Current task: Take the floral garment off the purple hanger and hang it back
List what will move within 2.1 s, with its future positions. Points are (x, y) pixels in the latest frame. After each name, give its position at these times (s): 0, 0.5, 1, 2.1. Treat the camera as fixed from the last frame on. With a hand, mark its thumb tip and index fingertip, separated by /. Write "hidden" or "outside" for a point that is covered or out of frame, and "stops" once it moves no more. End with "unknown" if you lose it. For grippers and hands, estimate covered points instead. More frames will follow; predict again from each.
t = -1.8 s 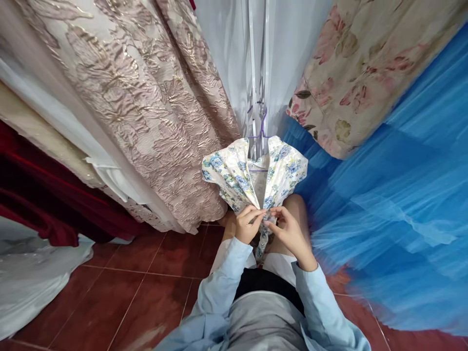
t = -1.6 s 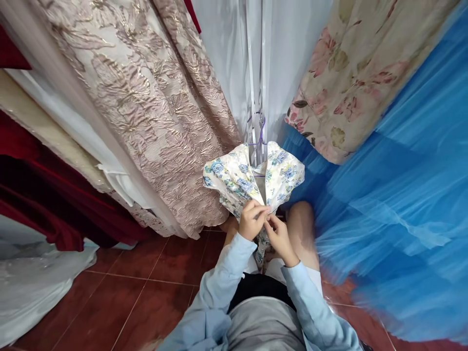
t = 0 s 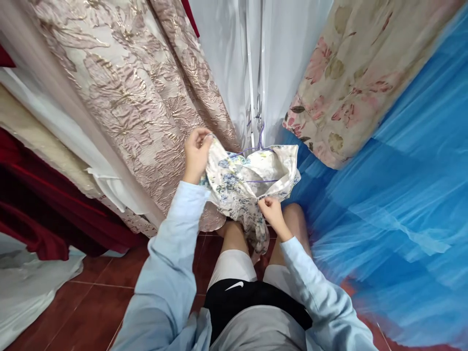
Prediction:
white garment with blue floral print: (252, 187) (260, 216) (279, 238) (262, 190)
left hand: (213, 137)/(208, 136) (238, 205)/(237, 207) (267, 236)/(264, 234) (223, 156)/(226, 143)
right hand: (259, 201)/(265, 208) (246, 228)/(245, 221) (292, 206)/(291, 214) (294, 164)/(294, 172)

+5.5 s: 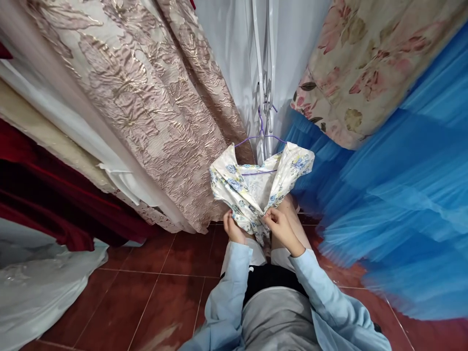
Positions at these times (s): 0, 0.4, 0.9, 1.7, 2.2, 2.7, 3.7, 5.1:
white garment with blue floral print: (260, 191) (268, 184) (269, 182) (261, 181) (265, 182) (251, 174) (283, 204) (264, 180)
left hand: (228, 215)/(233, 206) (269, 227)/(270, 221) (273, 221)/(270, 227) (266, 222)/(266, 223) (262, 149)/(261, 154) (197, 145)/(199, 154) (267, 207)/(267, 206) (214, 160)/(213, 144)
right hand: (264, 217)/(267, 221) (270, 227)/(275, 231) (269, 190)/(272, 200) (268, 146)/(267, 152) (265, 154)/(267, 163) (252, 193)/(254, 196) (295, 171)/(294, 174) (290, 156)/(288, 162)

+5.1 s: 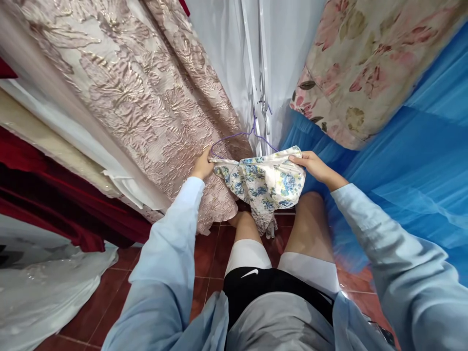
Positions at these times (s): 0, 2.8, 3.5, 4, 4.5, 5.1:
white garment with blue floral print: (263, 183) (239, 194) (261, 194) (267, 184) (273, 181) (273, 180)
purple wire hanger: (252, 139) hidden (269, 141) stops
right hand: (288, 159)/(287, 164) (229, 329)/(220, 259) (278, 221)/(275, 219) (274, 210)/(274, 220) (271, 209)/(276, 220) (265, 185)/(273, 196)

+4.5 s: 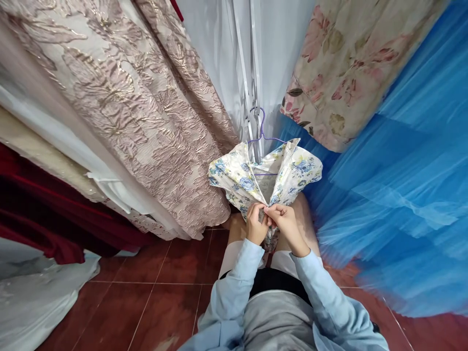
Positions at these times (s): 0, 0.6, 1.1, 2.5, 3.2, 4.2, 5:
white garment with blue floral print: (265, 181) (265, 180) (262, 181) (258, 184) (266, 193) (281, 239) (268, 240)
left hand: (265, 211)/(268, 211) (267, 216)/(268, 218) (270, 218)/(271, 218) (193, 159)/(200, 164) unknown
right hand: (264, 208)/(268, 220) (258, 186)/(266, 195) (256, 156)/(261, 163) (249, 213)/(254, 219) (255, 225)/(261, 231) (285, 242)/(272, 230) (268, 234)/(269, 211)

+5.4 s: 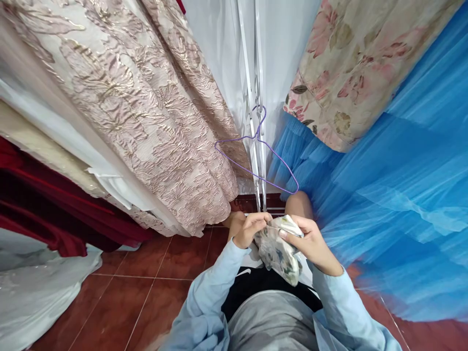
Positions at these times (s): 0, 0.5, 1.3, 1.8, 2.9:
white garment with blue floral print: (279, 249) (307, 249) (283, 222) (269, 201) (251, 186)
left hand: (266, 222)/(268, 230) (265, 250)/(261, 252) (238, 223)/(238, 223) (236, 220)/(234, 222) (211, 157)/(211, 157)
right hand: (277, 234)/(282, 240) (315, 233)/(336, 241) (305, 191)/(323, 194) (281, 161)/(290, 156) (275, 163)/(285, 161)

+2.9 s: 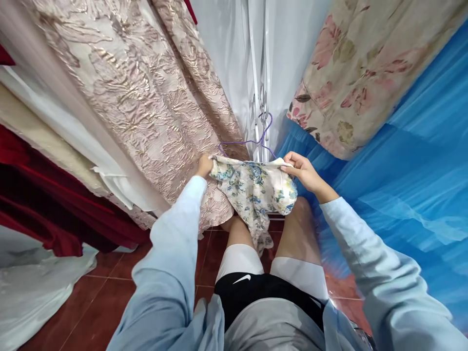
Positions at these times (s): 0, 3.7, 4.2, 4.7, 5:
right hand: (279, 169)/(289, 167) (263, 228)/(268, 234) (268, 233)/(273, 237) (268, 233)/(268, 233) (268, 236)/(270, 232)

